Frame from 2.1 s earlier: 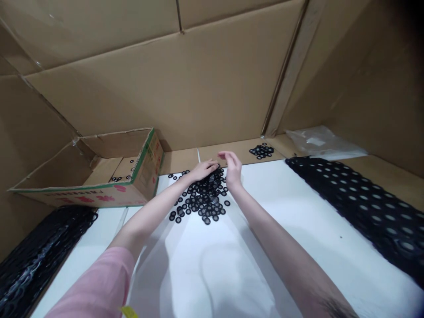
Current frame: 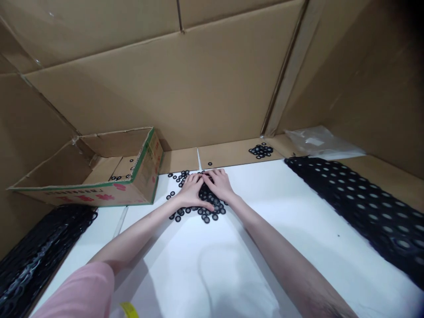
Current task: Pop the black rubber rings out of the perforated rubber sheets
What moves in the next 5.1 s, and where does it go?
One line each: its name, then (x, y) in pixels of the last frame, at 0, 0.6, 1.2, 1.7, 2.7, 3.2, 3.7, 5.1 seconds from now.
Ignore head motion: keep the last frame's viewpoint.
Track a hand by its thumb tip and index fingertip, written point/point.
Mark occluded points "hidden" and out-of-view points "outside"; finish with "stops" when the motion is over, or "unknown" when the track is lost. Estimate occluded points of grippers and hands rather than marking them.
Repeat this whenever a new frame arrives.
pile of black rubber rings: (201, 194) (202, 196) (199, 197) (197, 197) (194, 197) (189, 195) stops
handful of black rubber rings: hidden hidden (189, 162) (146, 138) (128, 170) (127, 176) hidden hidden
handful of black rubber rings: hidden hidden hidden hidden (199, 193) (179, 163) (110, 172) (106, 172)
left hand: (214, 210)/(210, 177) (213, 188)/(209, 181) (193, 155)/(194, 164) (141, 110)/(155, 131) (140, 173)/(146, 168) (135, 173)/(141, 169) unknown
right hand: (203, 176)/(203, 175) (200, 189)/(205, 178) (191, 204)/(198, 180) (191, 203)/(196, 188) (194, 193)/(193, 191) (169, 163)/(171, 162) (112, 176)/(112, 171) (110, 170)/(109, 170)

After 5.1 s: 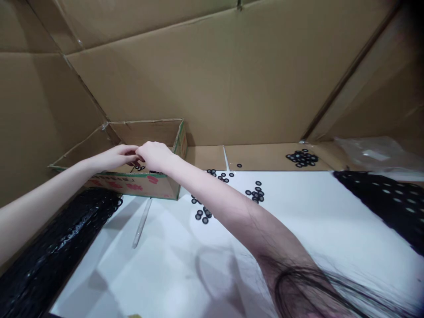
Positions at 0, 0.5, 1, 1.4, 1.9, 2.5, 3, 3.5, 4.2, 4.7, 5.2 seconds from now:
pile of black rubber rings: (222, 194) (222, 194) (222, 194) (228, 200) (221, 189) (229, 194) (231, 196) (233, 196) (240, 193) (238, 192) (232, 190)
handful of black rubber rings: (139, 162) (157, 169) (157, 169) hidden hidden hidden hidden hidden hidden hidden hidden
handful of black rubber rings: hidden hidden hidden hidden hidden hidden hidden hidden hidden (226, 184) (158, 134)
left hand: (144, 160)/(146, 159) (144, 153)/(145, 152) (180, 205)/(196, 198) (215, 215)/(206, 186) (214, 179)/(207, 167) (220, 178)/(221, 171) (230, 183)/(234, 177) (226, 215)/(224, 181) (246, 204)/(242, 193) (232, 173)/(229, 180) (163, 118)/(164, 133)
right hand: (142, 160)/(140, 159) (145, 156)/(143, 155) (199, 153)/(201, 162) (236, 233)/(235, 191) (225, 194)/(228, 174) (239, 181)/(235, 177) (246, 201)/(246, 187) (241, 201)/(249, 180) (246, 194)/(245, 183) (233, 207)/(238, 184) (226, 194)/(227, 188)

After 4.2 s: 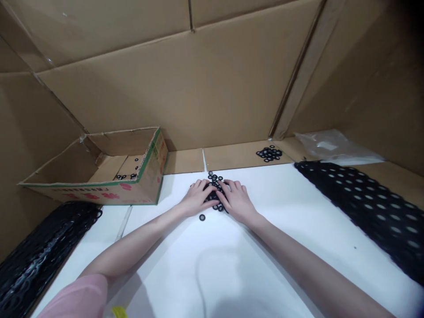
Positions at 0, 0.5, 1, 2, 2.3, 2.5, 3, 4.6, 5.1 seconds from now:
handful of black rubber rings: hidden (199, 184) (127, 143) (132, 175) (132, 175) (132, 175) (132, 175) hidden hidden
handful of black rubber rings: hidden hidden hidden (220, 171) (231, 168) (234, 169) (232, 170) (120, 168) (127, 175)
left hand: (218, 201)/(216, 191) (203, 173)/(203, 180) (130, 128)/(134, 142) (141, 154)/(149, 155) (204, 202)/(203, 180) (217, 192)/(214, 172) (225, 208)/(227, 195) (126, 168)/(121, 165) (104, 165)/(114, 158)
right hand: (219, 191)/(219, 182) (207, 205)/(212, 183) (202, 194)/(204, 188) (216, 167)/(217, 175) (227, 163)/(228, 174) (231, 164)/(231, 175) (229, 165)/(230, 176) (114, 163)/(117, 162) (102, 161)/(113, 159)

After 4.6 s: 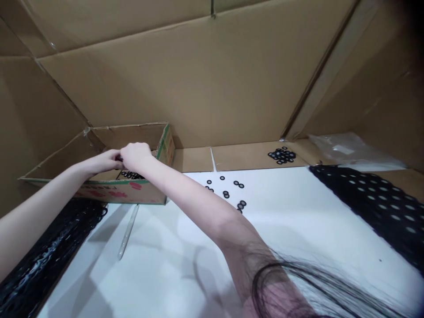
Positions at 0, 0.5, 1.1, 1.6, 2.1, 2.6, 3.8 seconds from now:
pile of black rubber rings: (226, 193) (226, 193) (226, 193) (235, 197) (239, 219) hidden (215, 211)
handful of black rubber rings: (127, 165) (134, 173) (134, 173) (134, 173) hidden hidden hidden
left hand: (135, 166)/(128, 162) (110, 162)/(121, 154) (172, 190)/(184, 184) (238, 188)/(230, 173) (239, 246)/(254, 218) (236, 224)/(229, 222) (148, 152)/(154, 150)
right hand: (122, 160)/(124, 159) (109, 157)/(120, 156) (196, 145)/(198, 155) (241, 184)/(237, 185) (261, 184)/(254, 187) (263, 185)/(255, 188) (219, 220)/(215, 218)

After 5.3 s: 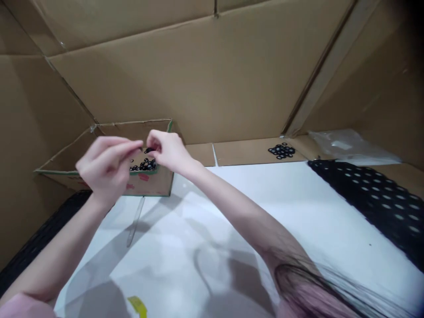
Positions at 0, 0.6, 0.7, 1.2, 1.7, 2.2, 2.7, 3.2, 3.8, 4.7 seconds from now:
pile of black rubber rings: (150, 152) (147, 168) (147, 168) hidden hidden hidden hidden hidden hidden hidden
black perforated rubber sheet: hidden hidden hidden hidden outside outside (398, 234) (209, 202) (221, 232) (210, 236)
left hand: (139, 152)/(145, 147) (203, 205)/(207, 189) (216, 210)/(212, 191) unknown
right hand: (154, 154)/(151, 150) (225, 154)/(222, 153) (242, 159)/(237, 159) outside (411, 222)/outside outside outside/(391, 193) (246, 213)/(234, 213) (353, 266)/(351, 261) (304, 234)/(307, 233)

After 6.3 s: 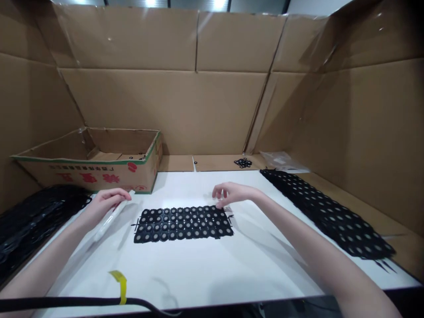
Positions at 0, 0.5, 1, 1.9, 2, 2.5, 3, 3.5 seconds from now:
white pen-shaped tool: (114, 216) (171, 199) (198, 202) (204, 209) (202, 207) (200, 207) (202, 211) (204, 211)
left hand: (126, 199)/(128, 202) (187, 193)/(183, 202) (215, 200)/(210, 212) (220, 207)/(210, 218) (220, 206)/(210, 217) (219, 205)/(211, 219) (221, 209)/(212, 222) (223, 212)/(213, 224)
right hand: (217, 206)/(215, 197) (221, 213)/(219, 206) (223, 210)/(224, 209) (223, 210)/(225, 209) (223, 210)/(225, 210) (225, 215)/(229, 212) stops

